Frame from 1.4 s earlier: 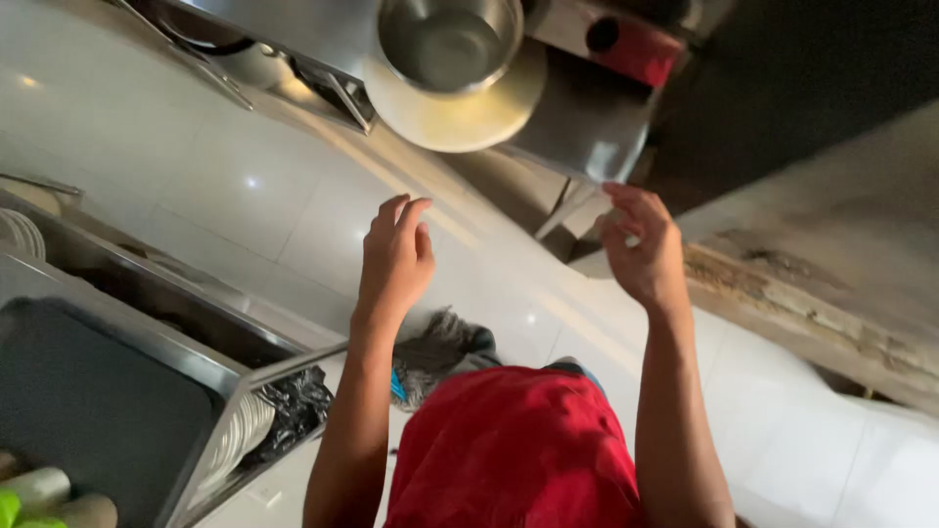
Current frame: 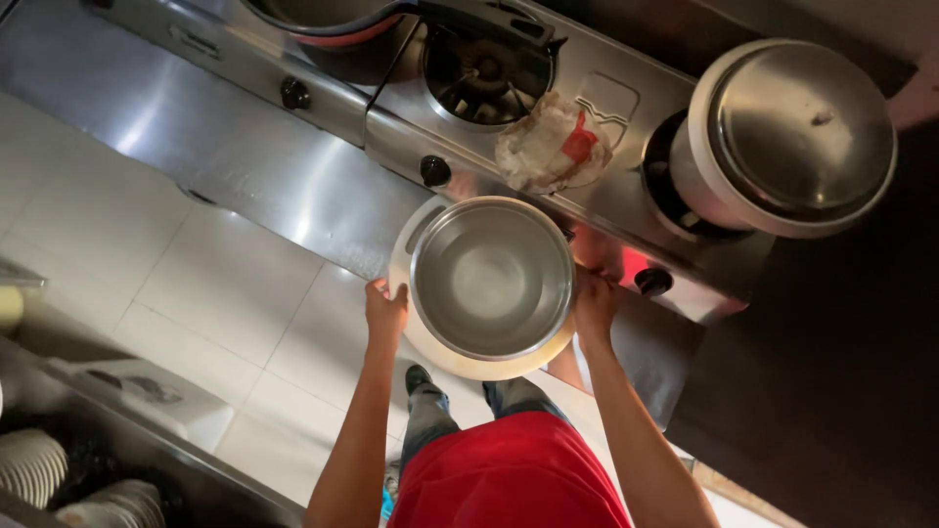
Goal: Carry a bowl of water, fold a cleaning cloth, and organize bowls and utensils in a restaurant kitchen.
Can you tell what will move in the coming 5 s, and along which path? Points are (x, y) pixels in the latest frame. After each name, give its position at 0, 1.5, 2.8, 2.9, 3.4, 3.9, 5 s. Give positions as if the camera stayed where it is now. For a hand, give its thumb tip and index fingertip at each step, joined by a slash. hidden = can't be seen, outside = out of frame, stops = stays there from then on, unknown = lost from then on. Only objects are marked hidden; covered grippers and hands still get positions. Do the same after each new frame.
stainless steel bowl: (491, 279) (483, 280) (469, 325) (471, 325) (486, 317) (480, 329) (250, 295)
round white cutting board: (483, 286) (478, 286) (466, 318) (468, 317) (481, 310) (478, 323) (300, 285)
left hand: (404, 285)/(383, 280) (401, 296)/(398, 292) (385, 333)/(388, 338) (388, 332)/(390, 341) (403, 331)/(402, 337) (401, 286)/(400, 297) (188, 296)/(210, 317)
right hand: (588, 280)/(583, 274) (540, 345)/(563, 352) (576, 312)/(565, 300) (575, 322)/(569, 310) (550, 357)/(555, 358) (529, 379)/(541, 374) (395, 318)/(403, 310)

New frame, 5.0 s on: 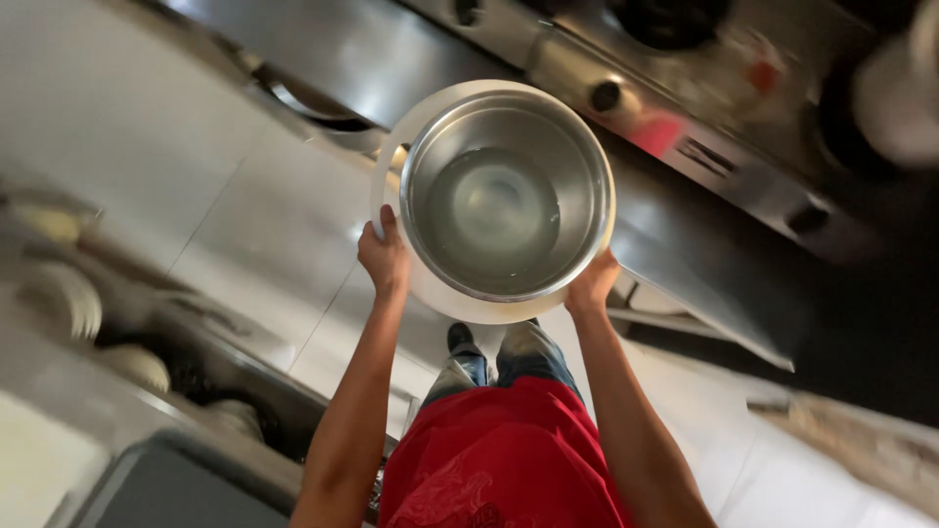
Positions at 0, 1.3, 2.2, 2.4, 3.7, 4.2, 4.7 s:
stainless steel bowl: (505, 197) outside outside outside outside outside outside
round white cutting board: (493, 204) outside outside outside outside outside outside
left hand: (386, 207)/(392, 233) outside outside outside outside outside outside
right hand: (573, 245)/(577, 239) (13, 53)/(26, 54) outside outside outside outside outside

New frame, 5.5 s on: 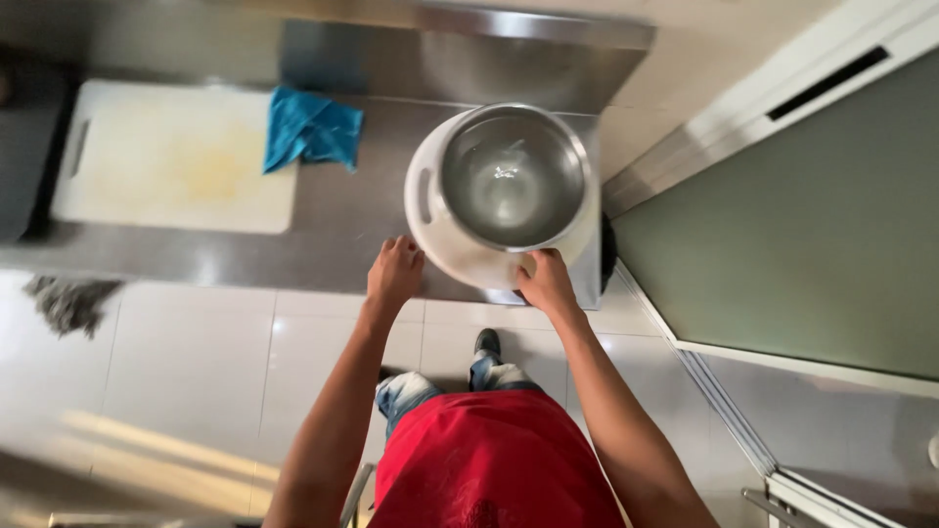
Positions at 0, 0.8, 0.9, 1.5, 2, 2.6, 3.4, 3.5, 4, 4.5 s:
blue cleaning cloth: (311, 129) (311, 129) (311, 129) (320, 127) (244, 113) (107, 141) (232, 275) (247, 313) (244, 373) (138, 352)
left hand: (421, 253)/(411, 248) (167, 299)/(160, 298) (172, 281)/(167, 280) (297, 153)/(276, 137) (240, 113)/(245, 120) (122, 168)/(125, 117) (216, 251)/(229, 272) (234, 285)/(259, 304) (214, 448)/(215, 376) (85, 318)/(106, 320)
right hand: (518, 267)/(527, 249) (323, 238)/(322, 223) (322, 221)/(323, 209) (325, 119)/(324, 106) (239, 140)/(229, 92) (114, 154)/(141, 155) (249, 318)/(257, 316) (198, 344)/(213, 325) (268, 367)/(279, 379) (208, 337)/(223, 331)

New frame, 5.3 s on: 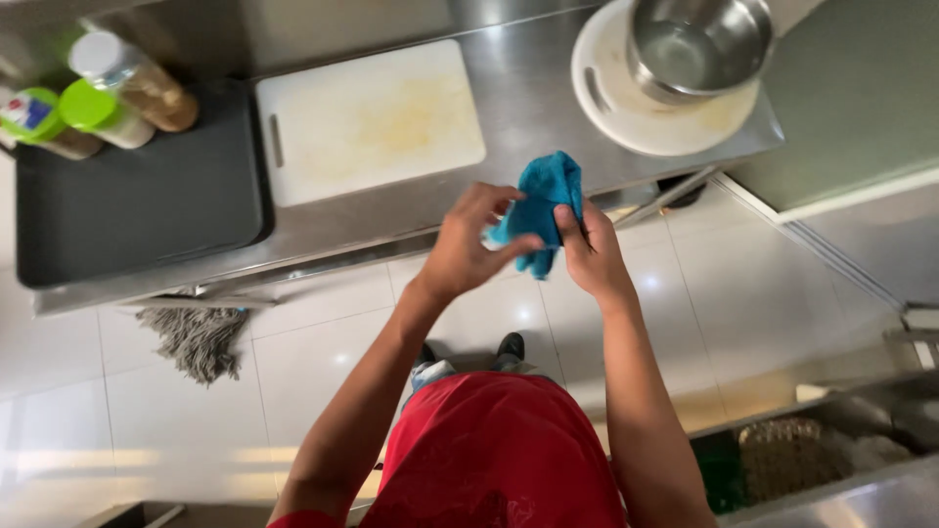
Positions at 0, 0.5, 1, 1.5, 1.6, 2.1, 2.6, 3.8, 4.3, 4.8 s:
blue cleaning cloth: (541, 211) (625, 234) (594, 224) (552, 235) (543, 235) (501, 225) (392, 241) (502, 222) (625, 216) (608, 167)
left hand: (535, 243)/(519, 194) (589, 213)/(586, 205) (561, 188)/(554, 184) (560, 236)/(547, 217) (527, 229)/(523, 215) (392, 241)/(399, 218) (251, 253)/(267, 258) (429, 170)/(426, 158) (627, 177)/(624, 174) (597, 170)/(593, 158)
right hand: (558, 207)/(548, 210) (641, 230)/(634, 199) (634, 203)/(671, 167) (575, 212)/(573, 197) (589, 205)/(580, 199) (613, 189)/(606, 185) (501, 185)/(506, 179) (583, 225)/(594, 198) (624, 198)/(636, 169) (596, 220)/(618, 144)

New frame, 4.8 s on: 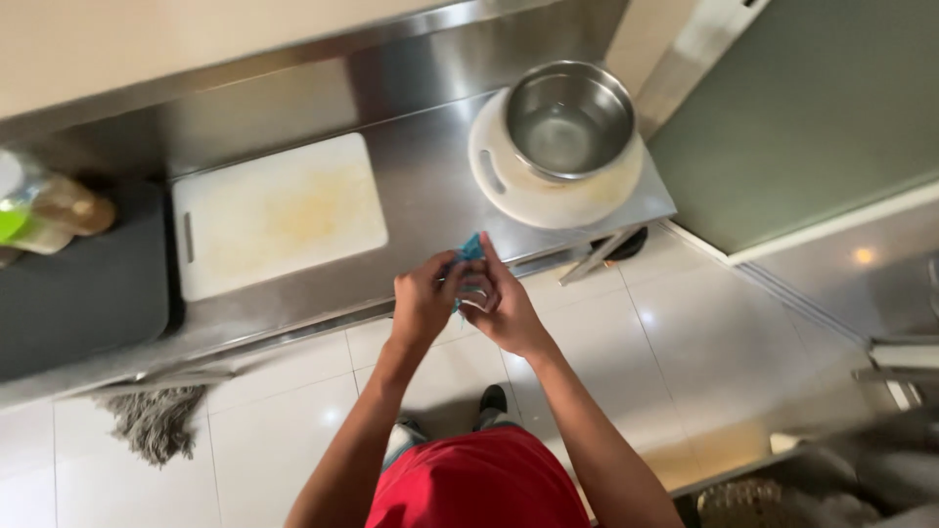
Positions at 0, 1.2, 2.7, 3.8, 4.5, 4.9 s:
blue cleaning cloth: (469, 261) (172, 367) (415, 311) (416, 324) (254, 384) (161, 426)
left hand: (458, 265)/(456, 253) (64, 351)/(74, 340) (350, 303)/(352, 293) (336, 333)/(334, 322) (172, 425)/(163, 417) (66, 486)/(56, 466)
right hand: (462, 313)/(478, 238) (230, 346)/(234, 326) (492, 297)/(499, 315) (485, 274)/(478, 270) (326, 326)/(324, 333) (253, 367)/(242, 367)

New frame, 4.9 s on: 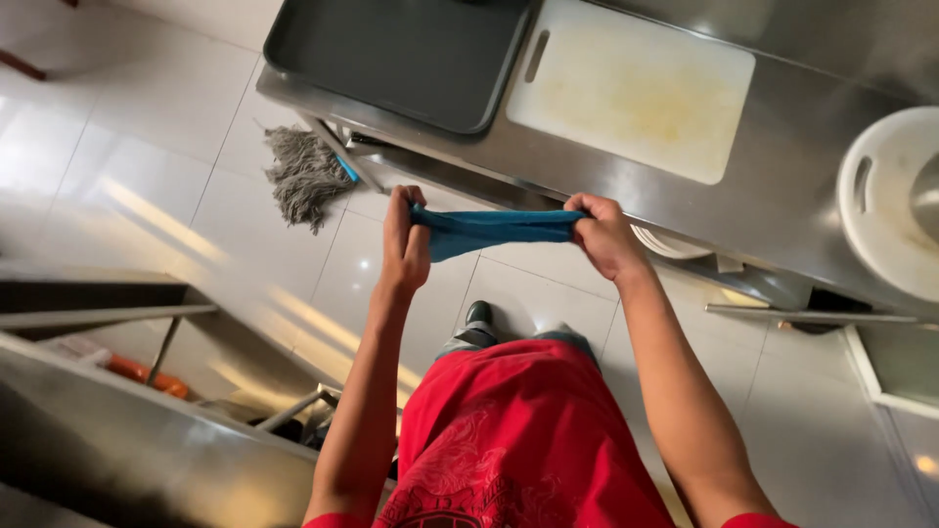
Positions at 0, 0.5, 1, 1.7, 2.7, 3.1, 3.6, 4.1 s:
blue cleaning cloth: (491, 229) (570, 212) (876, 116) (797, 140) (709, 148) (764, 148) (838, 110) (932, 198)
left hand: (417, 229)/(420, 207) (492, 178)/(501, 168) (750, 89)/(771, 68) (718, 122)/(712, 119) (679, 132)/(660, 135) (738, 127)/(727, 139) (789, 118)/(795, 115) outside
right hand: (571, 227)/(565, 221) (639, 252)/(644, 231) (938, 167)/outside (841, 180)/(836, 173) (759, 141)/(760, 138) (775, 157)/(765, 161) (824, 183)/(829, 175) outside

